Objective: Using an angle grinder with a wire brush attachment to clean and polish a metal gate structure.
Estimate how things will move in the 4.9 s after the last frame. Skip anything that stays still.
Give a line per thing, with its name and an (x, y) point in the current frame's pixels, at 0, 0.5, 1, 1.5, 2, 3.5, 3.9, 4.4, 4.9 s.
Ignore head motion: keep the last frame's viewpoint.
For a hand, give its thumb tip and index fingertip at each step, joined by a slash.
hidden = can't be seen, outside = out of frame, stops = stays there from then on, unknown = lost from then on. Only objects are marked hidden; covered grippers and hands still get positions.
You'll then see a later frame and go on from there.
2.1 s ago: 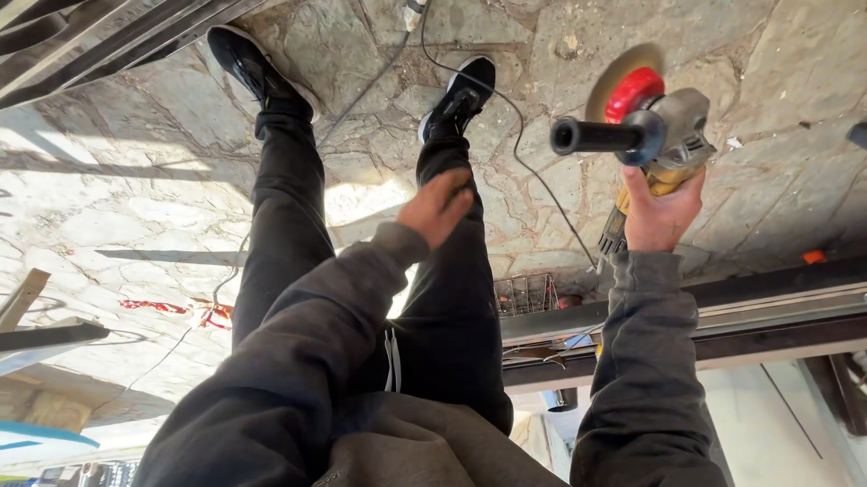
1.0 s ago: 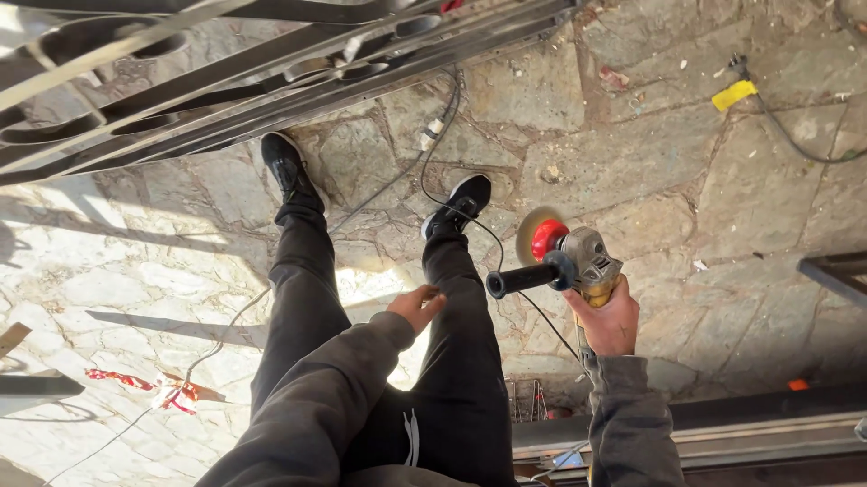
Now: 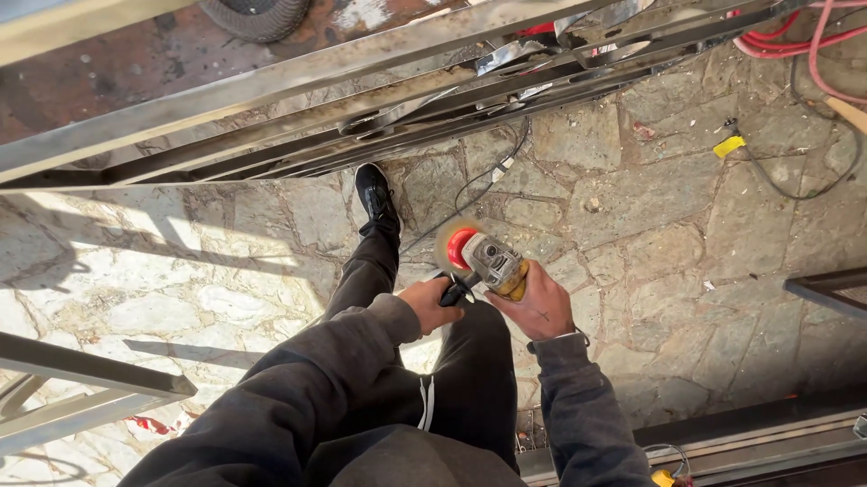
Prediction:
angle grinder with red wire cup brush: (490, 264) (513, 362) (560, 460) outside outside outside outside outside outside
left hand: (463, 315)/(451, 303) (481, 419)/(464, 388) outside outside outside outside outside outside outside
right hand: (486, 295)/(521, 263) (504, 392)/(540, 364) (532, 463)/(581, 445) outside outside outside outside outside outside

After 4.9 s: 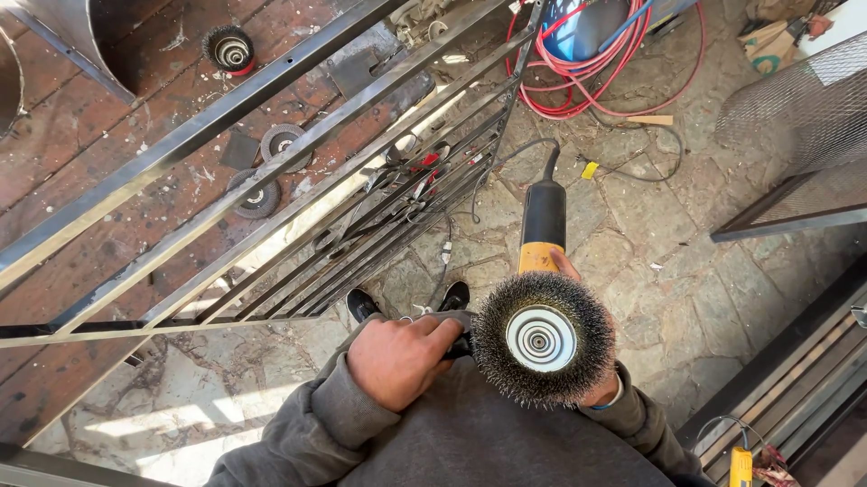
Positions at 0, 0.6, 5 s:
angle grinder with red wire cup brush: (542, 287) (553, 288) (730, 361)
metal gate with bars and scrollwork: (339, 189) (339, 189) (423, 342)
left hand: (449, 361)/(449, 329) (453, 365)/(459, 327) outside
right hand: (565, 306)/(556, 255) (531, 322)/(537, 286) (720, 371)/(742, 367)

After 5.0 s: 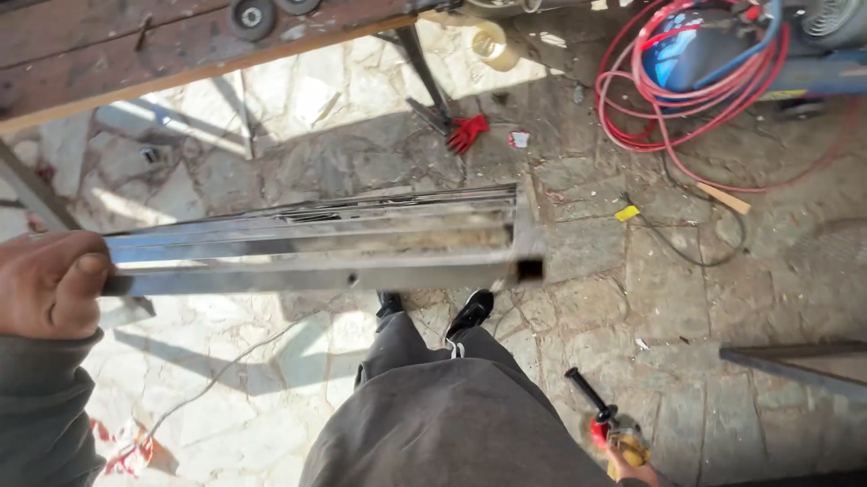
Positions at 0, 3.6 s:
angle grinder with red wire cup brush: (622, 441) (528, 400)
metal gate with bars and scrollwork: (339, 243) outside
left hand: (107, 249)/(98, 280) outside
right hand: (603, 442)/(632, 456) (515, 405)/(528, 407)

